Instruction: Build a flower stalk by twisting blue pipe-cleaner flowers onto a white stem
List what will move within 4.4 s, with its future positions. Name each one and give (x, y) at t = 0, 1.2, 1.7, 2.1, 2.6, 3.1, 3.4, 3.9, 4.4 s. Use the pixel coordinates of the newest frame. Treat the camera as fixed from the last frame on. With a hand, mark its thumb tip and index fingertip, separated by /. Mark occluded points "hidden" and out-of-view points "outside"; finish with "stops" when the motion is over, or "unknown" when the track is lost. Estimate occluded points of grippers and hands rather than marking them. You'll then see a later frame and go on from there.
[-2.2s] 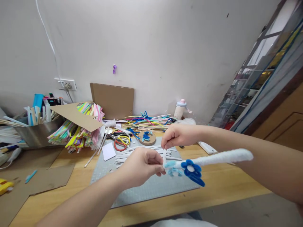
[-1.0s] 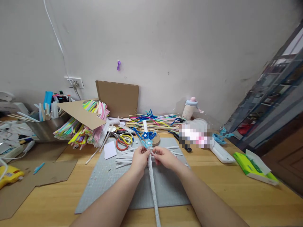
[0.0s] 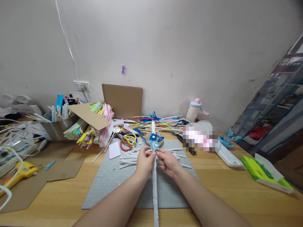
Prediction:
left hand: (157, 152)/(152, 149) (159, 150)/(161, 160) (157, 150)/(154, 150) (155, 149)/(152, 152) (154, 148)/(151, 150) (154, 148)/(151, 149) (155, 149)/(151, 151) (159, 150)/(159, 154) (159, 149)/(160, 154)

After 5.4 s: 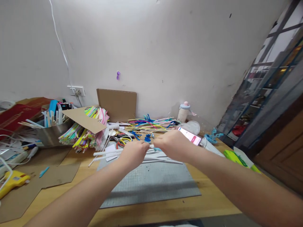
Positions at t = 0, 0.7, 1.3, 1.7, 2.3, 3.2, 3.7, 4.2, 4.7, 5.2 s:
white stem with blue flowers: (149, 148) (149, 150) (146, 150) (152, 159) (147, 150) (150, 157) (151, 148) (151, 149) (149, 154) (148, 156)
left hand: (148, 149)/(148, 154) (151, 147)/(152, 154) (144, 151)/(146, 156) (150, 161)/(151, 169) (149, 147)/(148, 153) (154, 158)/(152, 165) (154, 142)/(152, 142) (153, 146)/(151, 144) (150, 149)/(148, 148) (150, 149)/(150, 150)
right hand: (163, 146)/(161, 150) (154, 152)/(153, 156) (156, 157)/(156, 160) (157, 154)/(156, 157) (153, 153)/(155, 158) unknown

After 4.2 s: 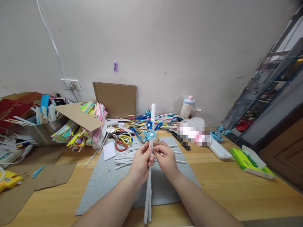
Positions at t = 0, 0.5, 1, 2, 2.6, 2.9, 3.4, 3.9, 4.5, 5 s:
white stem with blue flowers: (151, 150) (149, 154) (148, 157) (138, 158) (139, 160) (143, 163) (144, 164) (146, 163) stops
white pipe cleaner: hidden hidden hidden (164, 147) (171, 151) (170, 161) (168, 152) (168, 153) (169, 152) (171, 150)
left hand: (153, 147)/(151, 144) (150, 150)/(148, 148) (150, 149)/(150, 150) (142, 150)/(141, 152) (143, 152)/(143, 155) (148, 157)/(148, 160) stops
right hand: (153, 149)/(151, 151) (150, 152)/(147, 154) (148, 154)/(146, 155) (157, 147)/(153, 147) (155, 153)/(154, 155) (148, 162)/(142, 161) (154, 153)/(153, 155) (151, 155)/(151, 156) stops

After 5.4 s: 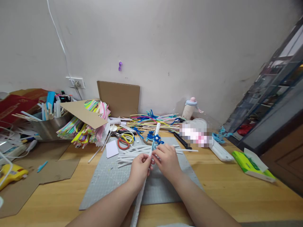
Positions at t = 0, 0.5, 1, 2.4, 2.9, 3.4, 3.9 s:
white stem with blue flowers: (149, 161) (154, 163) (153, 155) (152, 157) (148, 155) (153, 158) (150, 149)
white pipe cleaner: (175, 150) (186, 132) (178, 156) (174, 161) (166, 157) (167, 161) (168, 152)
left hand: (153, 155)/(152, 159) (156, 164)/(157, 169) (159, 156)/(156, 159) (159, 159)/(154, 162) (154, 155)/(150, 157) (146, 162)/(152, 165) (154, 149)/(151, 151)
right hand: (153, 155)/(154, 155) (168, 157)/(172, 163) (165, 153)/(161, 156) (156, 154)/(156, 158) (160, 156)/(161, 162) (167, 167)/(164, 170) (159, 152)/(158, 157)

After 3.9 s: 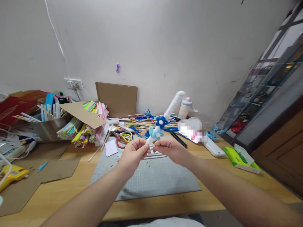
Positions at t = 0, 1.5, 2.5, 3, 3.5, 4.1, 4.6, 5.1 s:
white stem with blue flowers: (147, 145) (135, 153) (134, 154) (133, 154) (137, 156) stops
white pipe cleaner: (163, 147) (153, 160) (152, 158) (152, 156) (154, 158) (160, 164) (159, 160) (154, 157)
dark blue pipe-cleaner flower: (148, 134) (148, 134) (147, 132) (147, 129) (142, 151) (137, 157) (140, 155) (135, 163)
left hand: (150, 145)/(148, 146) (139, 150)/(138, 150) (136, 150)/(135, 149) (135, 149)/(135, 148) (140, 150)/(140, 150) (139, 150)/(139, 152) (139, 150)/(138, 150) (138, 148)/(137, 149)
right hand: (155, 147)/(154, 152) (147, 129)/(148, 130) (149, 130)/(148, 128) (149, 130)/(150, 129) (146, 151)/(146, 150) (140, 162)/(140, 159) (144, 157)/(142, 156) (136, 165)/(138, 165)

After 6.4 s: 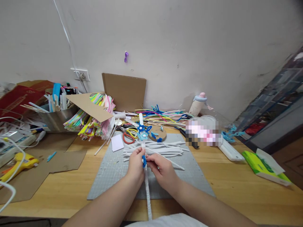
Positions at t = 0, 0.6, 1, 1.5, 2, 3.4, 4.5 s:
white stem with blue flowers: (144, 154) (146, 155) (149, 154) (151, 156) (148, 156) (144, 154) (141, 155)
white pipe cleaner: (167, 159) (166, 157) (170, 170) (168, 174) (168, 175) (163, 155) (158, 153)
dark blue pipe-cleaner flower: (144, 161) (152, 152) (161, 145) (156, 156) (155, 156) (143, 164) (149, 157)
left hand: (148, 149)/(146, 150) (151, 149)/(150, 150) (152, 148)/(152, 149) (156, 150)/(155, 151) (150, 147)/(151, 147) (146, 143)/(146, 145) (142, 143)/(143, 145)
right hand: (149, 164)/(144, 162) (154, 152)/(154, 153) (162, 148)/(162, 149) (159, 156)/(157, 156) (158, 155)/(156, 155) (150, 167)/(146, 166) (150, 158)/(149, 159)

